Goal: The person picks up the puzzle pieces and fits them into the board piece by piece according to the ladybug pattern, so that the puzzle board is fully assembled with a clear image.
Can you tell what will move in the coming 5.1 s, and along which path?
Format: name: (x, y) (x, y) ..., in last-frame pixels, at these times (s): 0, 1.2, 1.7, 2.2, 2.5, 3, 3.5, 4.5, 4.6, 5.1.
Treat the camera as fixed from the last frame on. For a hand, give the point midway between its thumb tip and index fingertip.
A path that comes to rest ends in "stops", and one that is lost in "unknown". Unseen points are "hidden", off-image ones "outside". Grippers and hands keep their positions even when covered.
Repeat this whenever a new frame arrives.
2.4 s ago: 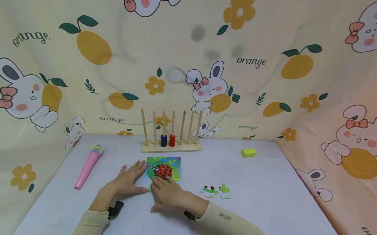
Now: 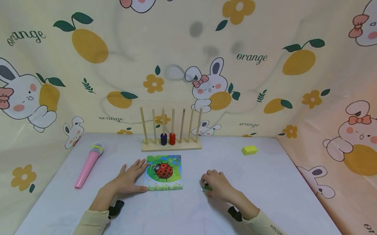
puzzle piece with ladybug legs and grass: (206, 187) (206, 189) (207, 194) (193, 192) (177, 183) (163, 181) stops
right hand: (208, 189) (208, 189) (212, 190) (197, 190) (180, 183) (166, 179) (163, 179) (162, 181) stops

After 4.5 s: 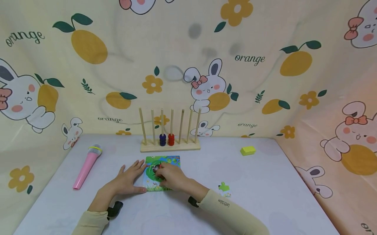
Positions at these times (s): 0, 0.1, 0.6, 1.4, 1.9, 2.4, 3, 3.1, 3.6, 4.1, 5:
right hand: (161, 182) (161, 181) (161, 183) (162, 182) (164, 195) (164, 199) (163, 199) (163, 199) (164, 198) (203, 186) (227, 189)

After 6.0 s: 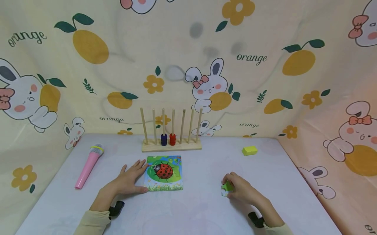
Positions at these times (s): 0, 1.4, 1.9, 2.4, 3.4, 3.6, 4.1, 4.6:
green and white corner puzzle piece: (227, 189) (176, 177) (174, 179) (176, 180) (176, 180) (175, 182) (174, 184) (173, 185)
right hand: (229, 191) (181, 174) (179, 176) (176, 180) (177, 181) (177, 184) (177, 188) (177, 191)

